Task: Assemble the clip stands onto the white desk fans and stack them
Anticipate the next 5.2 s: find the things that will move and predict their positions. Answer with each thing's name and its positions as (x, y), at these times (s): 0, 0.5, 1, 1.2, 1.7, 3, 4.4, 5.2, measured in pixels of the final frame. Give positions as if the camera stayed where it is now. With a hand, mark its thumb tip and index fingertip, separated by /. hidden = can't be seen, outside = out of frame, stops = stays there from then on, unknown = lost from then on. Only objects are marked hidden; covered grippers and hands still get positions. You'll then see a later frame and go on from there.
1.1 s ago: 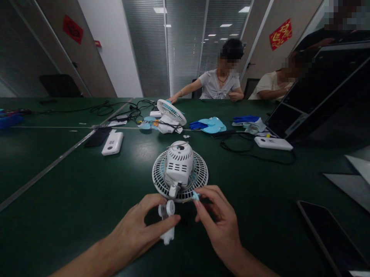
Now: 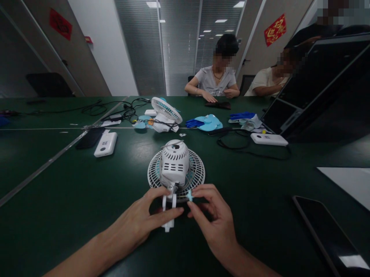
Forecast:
white plastic stand bracket: (169, 212) (169, 202) (169, 205) (165, 203) stops
light blue knob screw: (189, 196) (188, 198) (182, 198) (178, 194) stops
left hand: (155, 213)/(179, 211) (158, 216)/(173, 201) (161, 217)/(168, 196) (158, 215)/(165, 194) (158, 213)/(163, 190) stops
right hand: (193, 204)/(193, 199) (189, 205)/(192, 205) (182, 205)/(185, 202) (180, 201)/(181, 198) (176, 204)/(173, 193) (180, 199)/(176, 188) (182, 200)/(175, 191) (182, 199)/(177, 187)

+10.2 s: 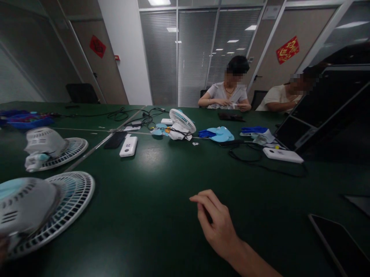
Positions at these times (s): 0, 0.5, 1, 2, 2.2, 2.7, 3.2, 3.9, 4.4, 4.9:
white desk fan with blue motor cap: hidden hidden (109, 183) (201, 179) stops
white plastic stand bracket: hidden hidden (93, 212) (175, 221) (169, 226) (186, 217) (185, 199) (186, 204) stops
white knob screw: hidden hidden hidden (218, 204) (218, 197) (213, 198) (206, 204) (201, 203) (199, 204) (193, 200)
right hand: (202, 206)/(191, 202) (203, 206)/(192, 203) (201, 208)/(190, 204) (215, 206)/(216, 198) (216, 201)/(218, 192) (211, 201)/(213, 194) (206, 209)/(206, 200) (204, 211)/(201, 201) (203, 210)/(198, 202) (200, 206)/(191, 197)

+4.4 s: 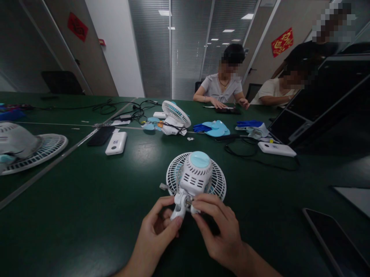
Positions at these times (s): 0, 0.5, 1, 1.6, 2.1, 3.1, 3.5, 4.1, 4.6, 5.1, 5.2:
white knob screw: (195, 208) (189, 203) (192, 205) (189, 202) (190, 204) stops
right hand: (200, 214)/(194, 207) (196, 209)/(186, 200) (191, 207)/(192, 212) (193, 208)/(191, 206) (197, 212)/(191, 203) (197, 211)/(193, 204) (194, 208)/(194, 211) (195, 206)/(195, 211) (197, 209)/(193, 207) (199, 212)/(191, 204) (197, 209)/(193, 208)

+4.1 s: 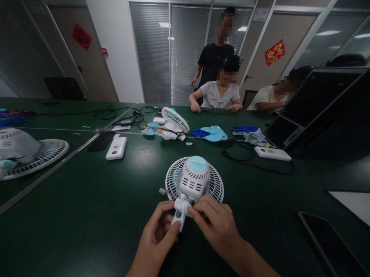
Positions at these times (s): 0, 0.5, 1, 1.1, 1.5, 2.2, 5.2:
right hand: (193, 209)/(193, 215) (195, 212)/(191, 210) (197, 215)/(190, 207) (195, 212)/(191, 211) (196, 215)/(189, 208) (192, 211)/(191, 211) (195, 210)/(196, 228)

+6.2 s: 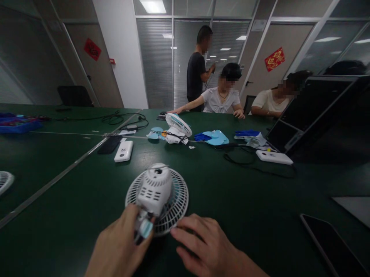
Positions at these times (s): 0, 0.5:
right hand: (184, 246)/(174, 232) (201, 213)/(194, 208)

